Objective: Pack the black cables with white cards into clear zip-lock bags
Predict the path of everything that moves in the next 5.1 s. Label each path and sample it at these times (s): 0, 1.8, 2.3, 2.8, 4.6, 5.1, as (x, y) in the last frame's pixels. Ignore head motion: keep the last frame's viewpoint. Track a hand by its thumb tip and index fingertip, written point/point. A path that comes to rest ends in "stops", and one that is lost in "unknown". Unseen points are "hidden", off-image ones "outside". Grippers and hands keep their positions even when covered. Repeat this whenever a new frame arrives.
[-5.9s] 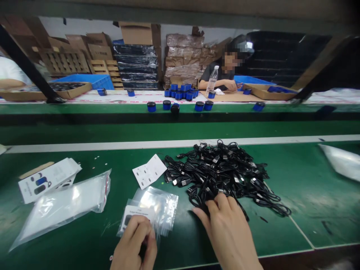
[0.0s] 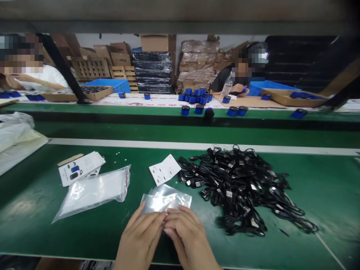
clear zip-lock bag: (165, 205) (166, 227) (149, 221) (144, 220) (143, 200) (143, 198)
white printed card: (165, 170) (165, 170) (165, 170) (165, 170) (166, 238) hidden
right hand: (173, 226)/(166, 229) (173, 242)/(165, 245) (171, 243)/(159, 216) (173, 225)/(164, 228) (171, 239)/(166, 231) unknown

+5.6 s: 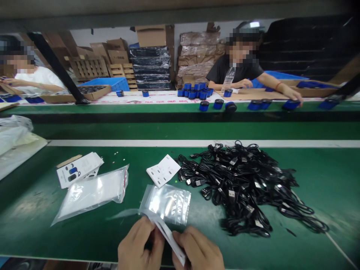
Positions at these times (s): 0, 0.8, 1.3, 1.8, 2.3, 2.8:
clear zip-lock bag: (137, 214) (148, 209) (158, 216) (158, 217) (156, 213) (155, 215)
white printed card: hidden (164, 225) (161, 220) (154, 214) (152, 212) (152, 215)
coiled black USB cable: hidden hidden hidden hidden (196, 179) (179, 228)
left hand: (155, 227)/(159, 233) (161, 230)/(168, 230) (164, 242)/(172, 246) (166, 229)/(169, 243) (169, 221)/(168, 236) (166, 230)/(172, 238)

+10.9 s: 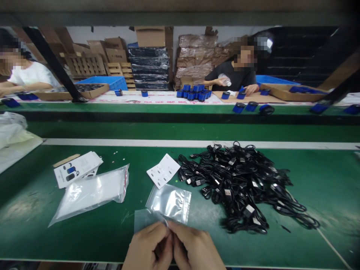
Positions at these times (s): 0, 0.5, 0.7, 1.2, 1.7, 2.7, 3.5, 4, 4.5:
clear zip-lock bag: (150, 221) (152, 219) (152, 222) (153, 221) (154, 222) (141, 200) (156, 201) (164, 209) (153, 209)
white printed card: (163, 171) (163, 171) (163, 171) (162, 168) (160, 169) (161, 242) (172, 244) (174, 244) (177, 245)
left hand: (169, 233)/(166, 253) (158, 226)/(156, 243) (158, 225)/(156, 244) (159, 224)/(158, 243) (162, 222)/(157, 242) (141, 208)/(143, 223) (154, 222)/(157, 226) (162, 212)/(157, 219) (168, 222)/(163, 228)
right hand: (178, 239)/(161, 226) (154, 192)/(159, 169) (151, 181)/(158, 159) (150, 182)/(158, 163) (155, 178)/(160, 176) (172, 240)/(168, 213) (182, 240)/(174, 244) unknown

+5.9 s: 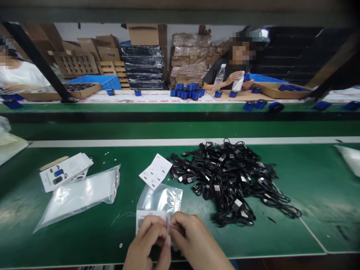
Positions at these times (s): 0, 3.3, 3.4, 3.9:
clear zip-lock bag: (152, 224) (162, 241) (163, 246) (156, 238)
white printed card: (151, 222) (158, 237) (158, 242) (151, 233)
left hand: (162, 233)/(167, 242) (150, 220)/(154, 226) (159, 229)/(158, 229) (144, 219)/(141, 224)
right hand: (173, 231)/(169, 240) (175, 233)/(185, 244) (172, 239)/(185, 245) outside/(172, 209)

